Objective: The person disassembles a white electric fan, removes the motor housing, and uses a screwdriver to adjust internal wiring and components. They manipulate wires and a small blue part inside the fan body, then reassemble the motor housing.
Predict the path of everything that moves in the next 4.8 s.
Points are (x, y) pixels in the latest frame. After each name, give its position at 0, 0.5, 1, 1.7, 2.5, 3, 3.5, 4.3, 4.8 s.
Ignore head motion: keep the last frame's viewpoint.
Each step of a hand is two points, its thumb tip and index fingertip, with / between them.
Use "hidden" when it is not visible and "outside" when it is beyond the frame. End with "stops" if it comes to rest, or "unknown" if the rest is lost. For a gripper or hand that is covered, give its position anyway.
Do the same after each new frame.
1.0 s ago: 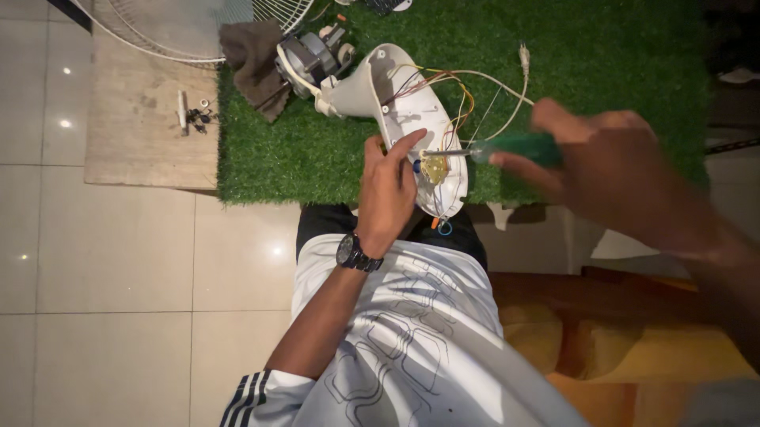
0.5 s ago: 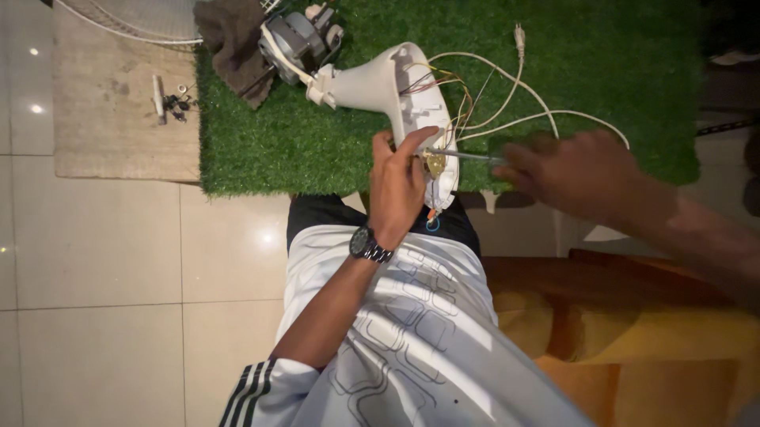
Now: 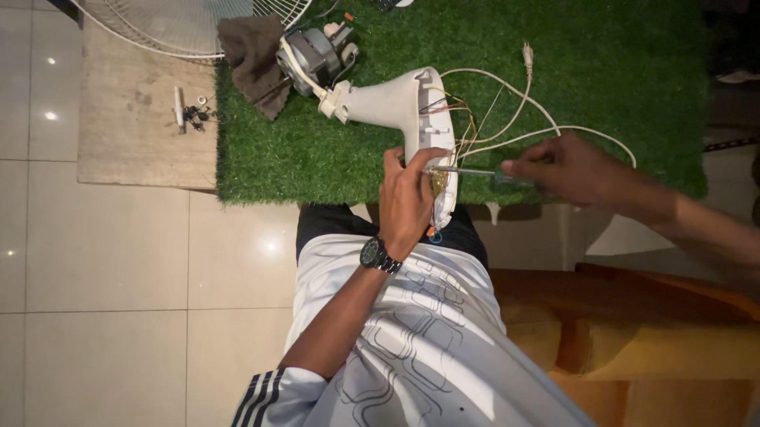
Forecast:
white plastic fan body: (425, 130) (422, 123) (404, 120) (416, 113) (415, 116) (417, 113) (417, 115) (427, 113) (426, 111)
green-handled screwdriver: (496, 174) (561, 81) (492, 96) (495, 101) stops
small screw: hidden hidden hidden hidden hidden (190, 124) (434, 157) (486, 154) (476, 151)
left hand: (421, 174)/(441, 149) (414, 166)/(431, 140) (404, 152)/(413, 137) (387, 188)/(392, 186) (212, 125)/(213, 118) (206, 113)/(199, 112) (419, 162)/(421, 148) (464, 166)/(488, 149) (470, 172)/(478, 156)
right hand: (507, 169)/(518, 182) (578, 97)/(580, 94) (492, 114)/(506, 87) (434, 197)/(496, 103) (432, 202)/(492, 109) (430, 199)/(493, 106) (429, 202)/(502, 106) (466, 174)/(485, 151) (466, 164)/(470, 154)

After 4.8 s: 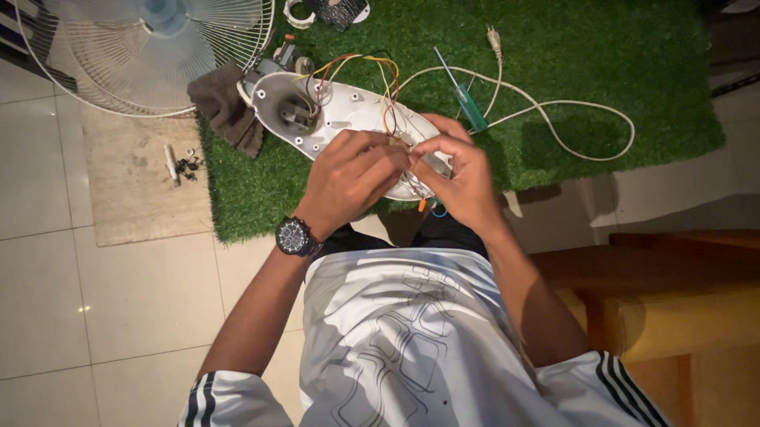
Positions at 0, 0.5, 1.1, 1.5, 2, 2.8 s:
left hand: (406, 175)/(405, 158) (387, 201)/(403, 159) stops

